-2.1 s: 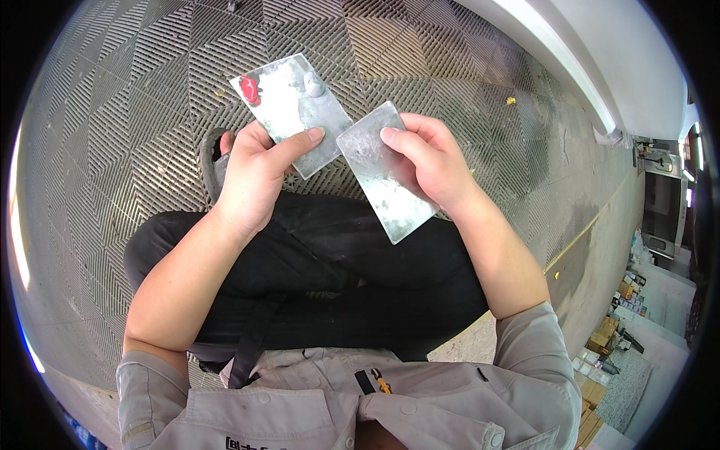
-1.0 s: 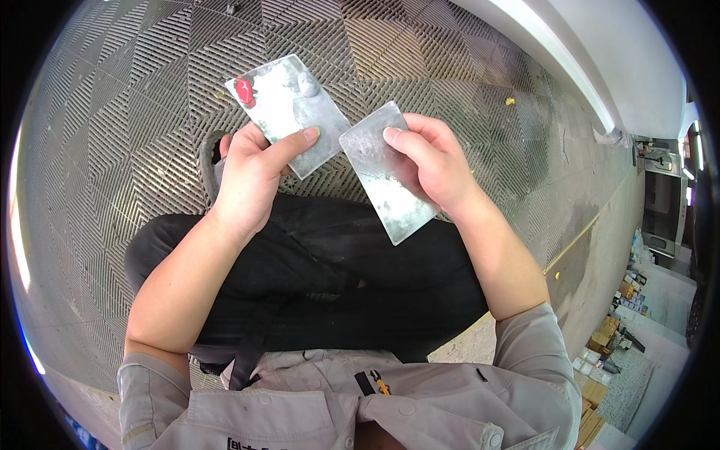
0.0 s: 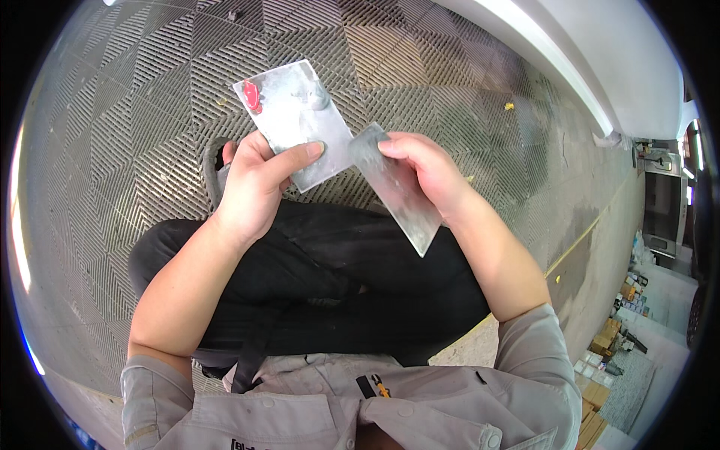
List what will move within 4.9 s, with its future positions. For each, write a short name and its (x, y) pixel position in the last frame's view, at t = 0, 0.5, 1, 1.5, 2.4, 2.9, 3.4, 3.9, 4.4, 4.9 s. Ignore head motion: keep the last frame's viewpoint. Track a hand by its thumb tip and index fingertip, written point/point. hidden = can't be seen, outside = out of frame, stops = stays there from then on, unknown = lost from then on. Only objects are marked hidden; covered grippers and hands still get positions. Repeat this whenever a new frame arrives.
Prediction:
metal spreader with red and grey putty blobs: (296, 123) (300, 123) (280, 118) (300, 128) (265, 105) (303, 127) (311, 152) (301, 158) (277, 95) (283, 101)
plain metal spreader: (394, 189) (401, 160) (345, 159) (353, 183) (375, 123) (379, 175) (372, 131) (336, 158) (373, 161) (367, 181)
left hand: (316, 146)/(326, 128) (315, 139)/(325, 127) (314, 136)/(314, 119) (336, 159)/(336, 142) (284, 118)/(294, 106) (308, 137)/(306, 109) (306, 136)/(308, 172) (303, 137)/(305, 167) (285, 112)/(285, 97) (296, 128)/(295, 104)
right hand: (389, 134)/(373, 152) (397, 120)/(380, 128) (361, 141)/(352, 154) (369, 129)/(357, 132) (403, 107)/(380, 111) (378, 142)/(358, 148) (379, 128)/(379, 128) (357, 140)/(353, 139) (382, 125)/(371, 134) (370, 141)/(364, 152)

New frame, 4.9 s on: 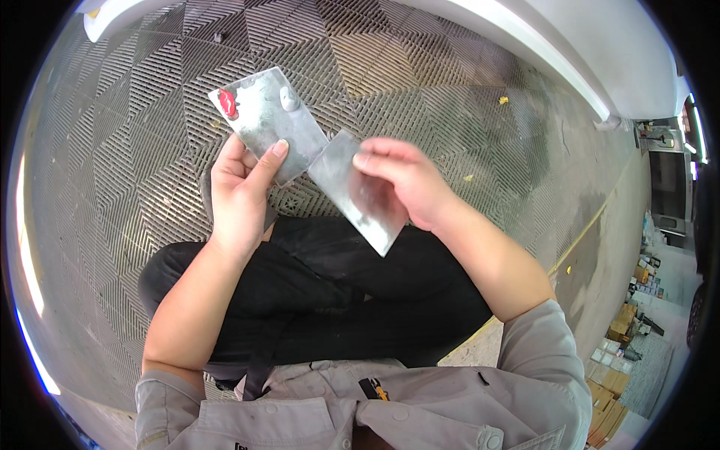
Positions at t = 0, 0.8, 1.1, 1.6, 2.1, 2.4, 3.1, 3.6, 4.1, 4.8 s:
metal spreader with red and grey putty blobs: (269, 123) (268, 126) (275, 128) (277, 134) (277, 137) (200, 120) (211, 120) (246, 113) (290, 137) (280, 132)
plain metal spreader: (358, 192) (340, 166) (358, 193) (345, 161) (337, 179) (266, 127) (299, 132) (370, 138) (345, 156) (368, 134)
left hand: (283, 148)/(281, 123) (278, 139)/(276, 130) (287, 147)/(285, 134) (308, 163)/(293, 138) (300, 171)/(289, 142) (228, 132)/(212, 114) (244, 136)/(220, 111) (238, 129)/(252, 119) (292, 156)/(293, 139) (269, 141)/(269, 118)
right hand: (358, 153)/(352, 164) (353, 158)/(357, 156) (361, 154)/(365, 169) (349, 144)/(346, 138) (354, 133)/(344, 141) (364, 131)/(358, 144) (346, 153)/(335, 138) (390, 117)/(363, 122) (351, 143)/(352, 157) (354, 158)/(350, 121)

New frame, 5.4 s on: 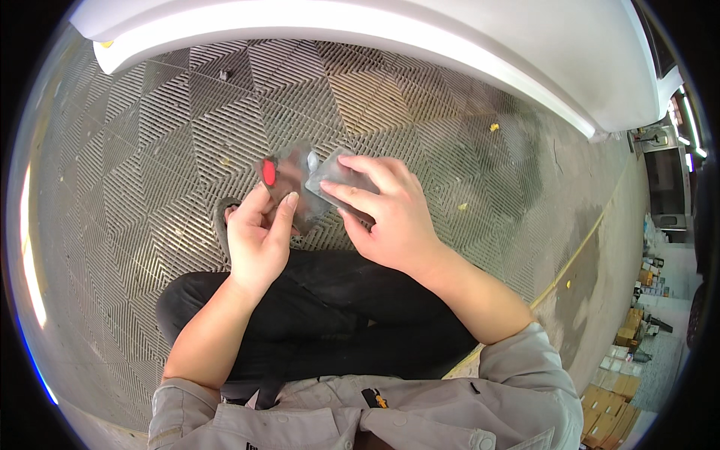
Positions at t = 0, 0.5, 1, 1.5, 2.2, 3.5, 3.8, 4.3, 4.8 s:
metal spreader with red and grey putty blobs: (292, 186) (284, 173) (338, 216) (279, 172) (279, 173) (286, 183) (281, 188) (260, 169) (290, 186)
plain metal spreader: (347, 186) (392, 168) (410, 162) (431, 154) (450, 209) (353, 185) (338, 195) (363, 180) (330, 198)
left hand: (291, 196)/(289, 173) (278, 180)/(272, 153) (330, 225)/(329, 184) (279, 183)/(272, 156) (283, 185)/(272, 154) (293, 203)/(289, 172) (290, 208)/(285, 185) (266, 185)/(261, 160) (305, 220)/(305, 199)
right hand: (352, 211)/(331, 189) (398, 169)/(381, 138) (427, 162)/(405, 152) (443, 162)/(432, 152) (455, 213)/(450, 202) (353, 208)/(333, 183) (342, 218)/(319, 194) (354, 204)/(342, 173) (344, 226)/(311, 196)

